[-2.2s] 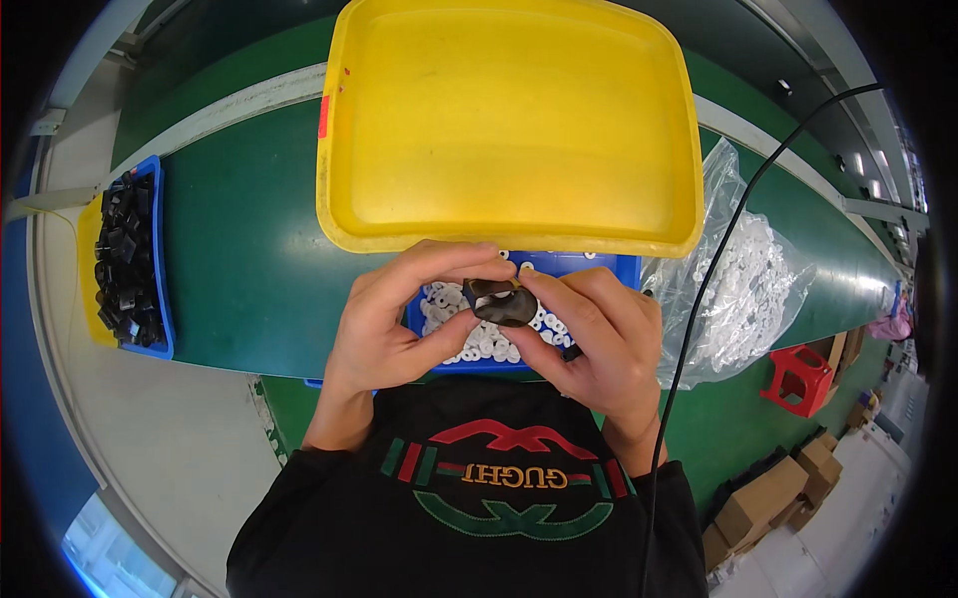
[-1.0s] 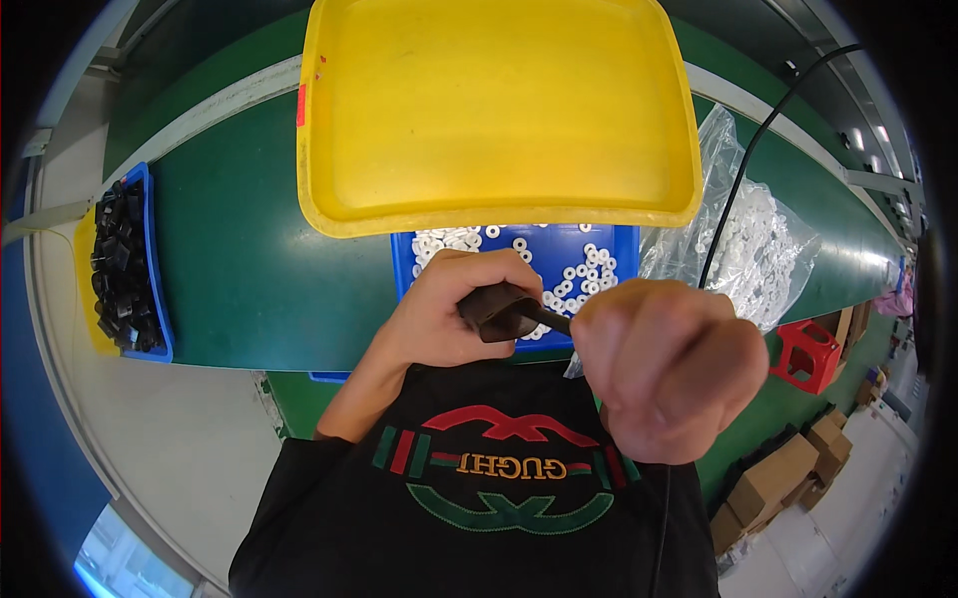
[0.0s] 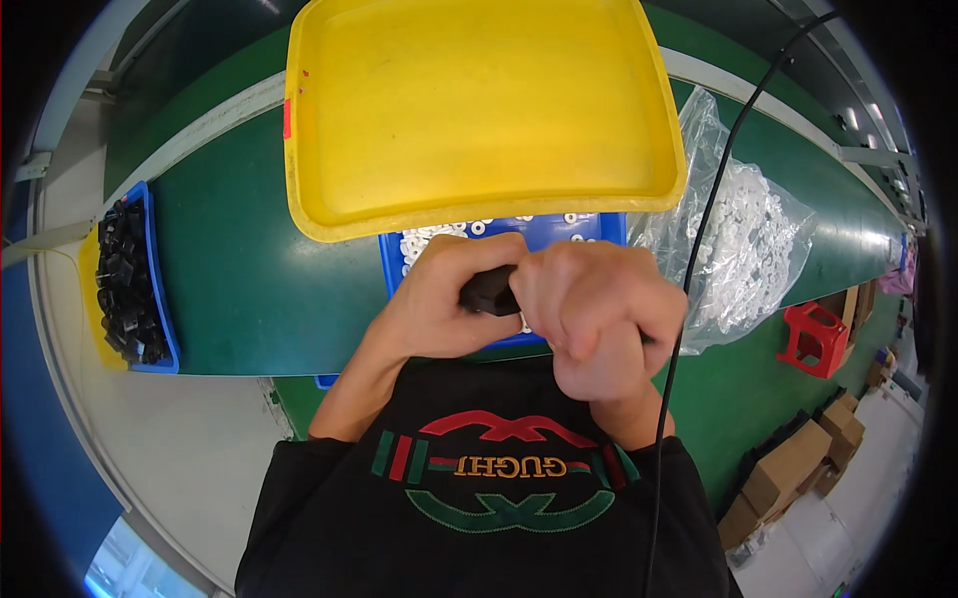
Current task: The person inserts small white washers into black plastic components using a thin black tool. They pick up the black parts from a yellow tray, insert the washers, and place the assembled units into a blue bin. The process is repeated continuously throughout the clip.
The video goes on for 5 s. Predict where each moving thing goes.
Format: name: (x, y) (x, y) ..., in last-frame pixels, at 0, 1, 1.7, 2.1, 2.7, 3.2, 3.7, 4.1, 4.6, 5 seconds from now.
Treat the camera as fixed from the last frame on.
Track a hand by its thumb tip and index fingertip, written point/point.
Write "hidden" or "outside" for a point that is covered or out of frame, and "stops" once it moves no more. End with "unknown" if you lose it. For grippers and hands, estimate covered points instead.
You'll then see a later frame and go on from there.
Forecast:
black plastic component: (489, 293) (474, 298) (439, 351) (509, 390) (550, 297) (510, 298) (481, 298) (439, 246) (453, 264) (468, 284)
thin black rod tool: (556, 309) (642, 323) (604, 397) (646, 437) (629, 347) (659, 285) (629, 293) (613, 298) (622, 296) (628, 308)
left hand: (515, 323)/(516, 290) (478, 327)/(501, 298) (449, 384)/(462, 285) (457, 370)/(492, 228) (446, 312)/(456, 248) (483, 311)/(492, 285) (487, 320)/(493, 277) (449, 275)/(448, 235) (457, 294)/(466, 250) (472, 306)/(477, 266)
right hand: (549, 289)/(575, 340) (564, 305)/(571, 336) (504, 385)/(498, 325) (537, 392)/(544, 354) (561, 323)/(564, 276) (608, 284)/(604, 278) (521, 322)/(546, 256) (538, 265)/(551, 261) (542, 267)/(549, 258) (524, 303)/(521, 275)

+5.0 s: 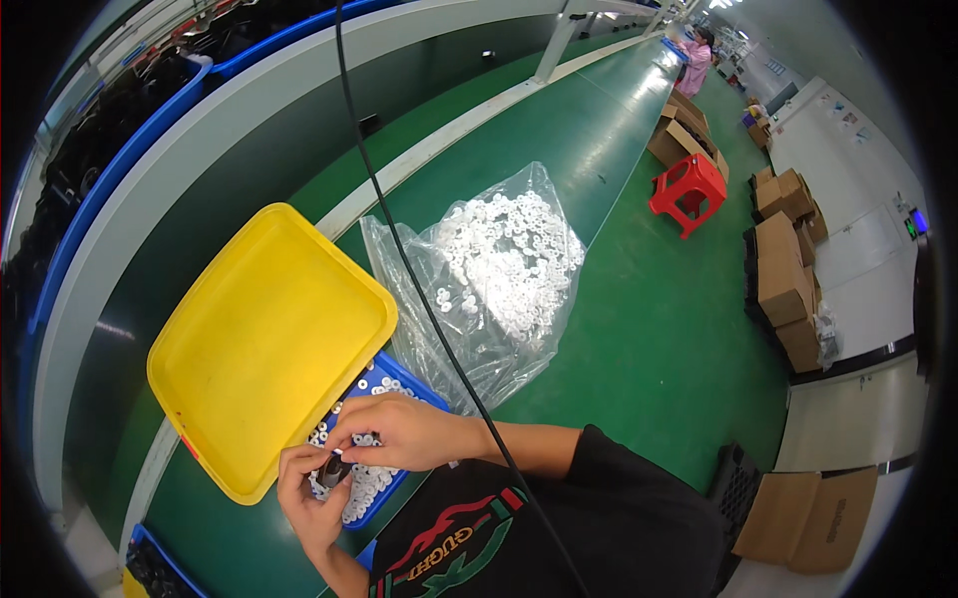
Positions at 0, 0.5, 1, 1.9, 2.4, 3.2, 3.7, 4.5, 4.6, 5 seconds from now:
black plastic component: (332, 469) (360, 458) (373, 465) (372, 481) (394, 474) (406, 470) (396, 464) (355, 491) (348, 487) (320, 332)
thin black rod tool: (424, 403) (398, 427) (385, 447) (384, 455) (351, 471) (304, 491) (324, 484) (364, 469) (365, 474) (354, 298)
small white washer: (338, 451) (355, 457) (343, 468) hidden hidden hidden hidden hidden (309, 489) hidden
left hand: (349, 479)/(326, 457) (353, 478)/(326, 446) (358, 492)/(327, 455) (358, 481)/(339, 464) (381, 493)/(353, 472) (394, 496)/(359, 468) (385, 482)/(350, 464) (353, 494)/(328, 488) (357, 494)/(331, 480) (315, 447)/(270, 424)
right hand: (350, 460)/(335, 448) (373, 465)/(345, 450) (369, 486)/(323, 457) (365, 467)/(323, 463) (324, 549)/(356, 522) (341, 535)/(366, 518) (328, 517)/(360, 508) (348, 497)/(307, 484) (340, 504)/(292, 478) (320, 331)/(314, 311)

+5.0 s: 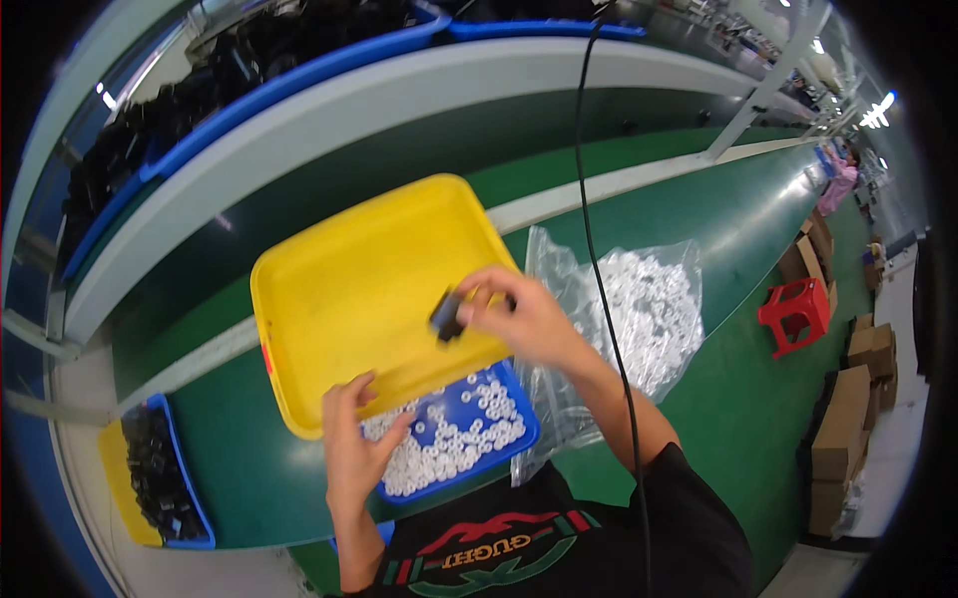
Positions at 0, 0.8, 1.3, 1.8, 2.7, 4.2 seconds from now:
black plastic component: (448, 315) hidden hidden hidden (588, 158) (588, 158)
thin black rod tool: (509, 302) hidden hidden (596, 236) (724, 322) (638, 72)
empty yellow tray: (386, 302) (386, 302) (385, 304) (446, 233) (699, 216) (760, 239)
blue tray of black components: (546, 18) (546, 18) (546, 18) (546, 18) (546, 18) (520, 8)
left hand: (401, 418)/(371, 380) outside outside outside (333, 511)/(321, 495) (329, 505)/(323, 490)
right hand: (465, 319)/(464, 297) (509, 197)/(528, 177) (485, 226)/(501, 224) (552, 183)/(543, 185) (744, 279)/(742, 284) (628, 28)/(620, 30)

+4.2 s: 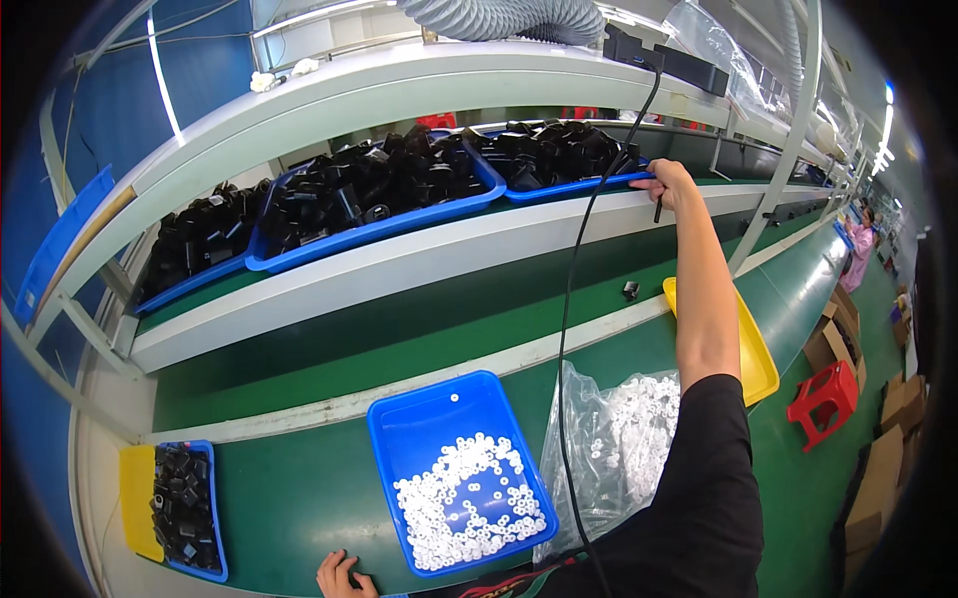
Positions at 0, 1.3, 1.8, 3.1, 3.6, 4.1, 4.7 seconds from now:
thin black rod tool: (659, 208) (708, 279) (698, 312) (745, 542) outside (607, 542) (648, 529)
blue tray of black components: (561, 161) (626, 190) (635, 213) (793, 410) (654, 465) (459, 441) (410, 409)
black plastic component: hidden hidden hidden (698, 285) (494, 465) (346, 539) (324, 503)
left hand: (354, 570)/(352, 556) (354, 567)/(351, 555) (355, 565)/(350, 555) (351, 532)/(348, 519) (380, 463)/(468, 431) (297, 480)/(331, 472) (296, 468)/(316, 458)
right hand: (650, 166)/(644, 168) (717, 224)/(708, 238) (710, 255)/(693, 264) (814, 500)/(789, 494) (762, 561)/(721, 540) (600, 504)/(566, 489) (632, 483)/(615, 478)

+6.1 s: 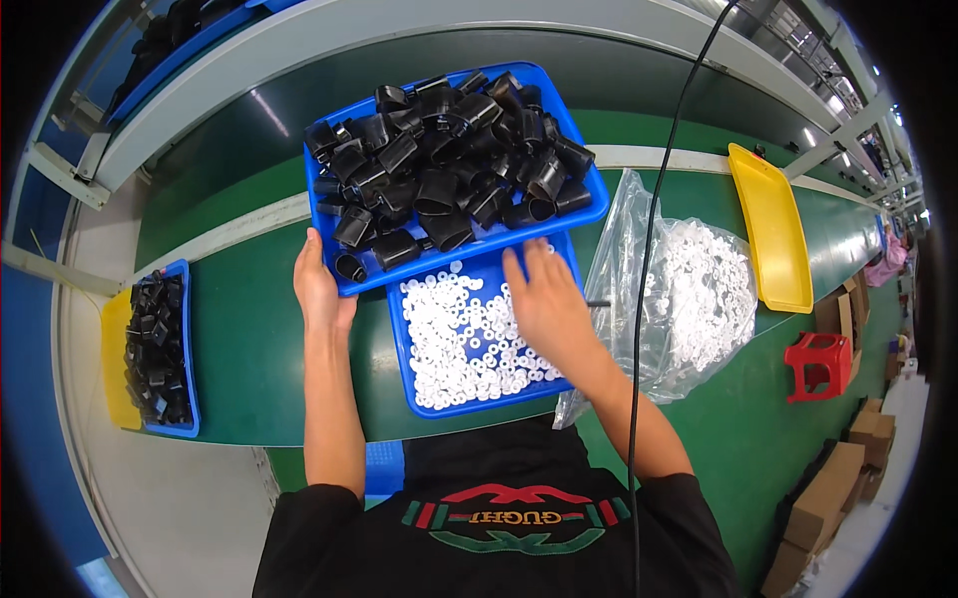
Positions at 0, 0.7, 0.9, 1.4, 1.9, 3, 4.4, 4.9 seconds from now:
thin black rod tool: (596, 303) (518, 289) (538, 324) (516, 301) hidden hidden hidden hidden
blue tray of black components: (452, 172) (447, 173) (449, 175) (446, 176) (454, 186) (472, 217) (470, 226) (470, 226)
black plastic component: (350, 268) (358, 269) (363, 270) (363, 269) (366, 272) (372, 294) (457, 359) (447, 355)
left hand: (311, 227)/(339, 216) (312, 232)/(338, 219) (319, 232)/(346, 218) (319, 231)/(345, 218) (326, 232)/(348, 219) (341, 245)/(346, 241) (475, 395)/(475, 353) (481, 374)/(461, 345)
right hand: (521, 285)/(518, 250) (451, 303)/(416, 274) (465, 341)/(442, 312) (437, 321)/(416, 290) (534, 332)/(503, 305) (595, 320)/(601, 303) (545, 324)/(551, 319) (545, 322)/(542, 310)

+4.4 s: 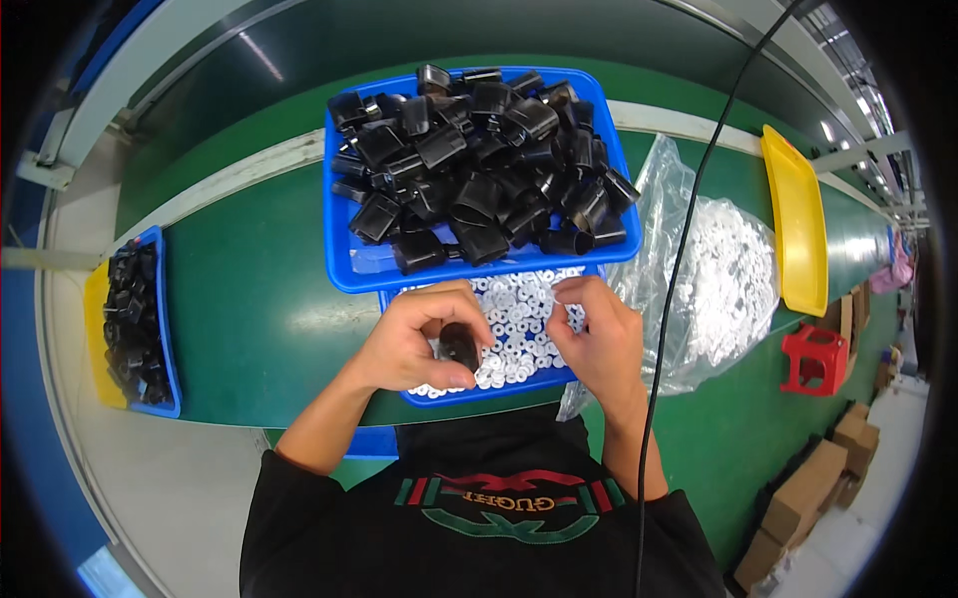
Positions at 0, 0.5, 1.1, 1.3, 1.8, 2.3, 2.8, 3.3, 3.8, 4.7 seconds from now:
thin black rod tool: hidden hidden hidden (609, 376) (581, 358) (532, 327) (502, 300) (502, 304) (502, 307) hidden
black plastic component: (458, 347) (445, 337) (481, 348) (511, 347) (520, 336) (473, 347) (495, 338) (484, 336) (472, 330) (463, 340)
small white washer: hidden hidden (494, 349) (509, 337) (517, 325) hidden hidden hidden hidden hidden
left hand: (477, 390)/(479, 340) (484, 361)/(462, 326) (525, 371)/(513, 331) (554, 368)/(536, 324) (540, 358)/(537, 293) (520, 340)/(491, 304) (526, 326)/(495, 288) (529, 332)/(497, 294) (527, 333)/(493, 293) (497, 352)/(467, 312)
right hand: (560, 305)/(569, 302) (560, 303)/(560, 291) (508, 382)/(505, 334) (520, 380)/(539, 311) (598, 353)/(584, 323) (640, 435)/(688, 430) (547, 407)/(615, 405) (515, 396)/(577, 396) (590, 454)/(652, 433) (514, 329)/(557, 370)

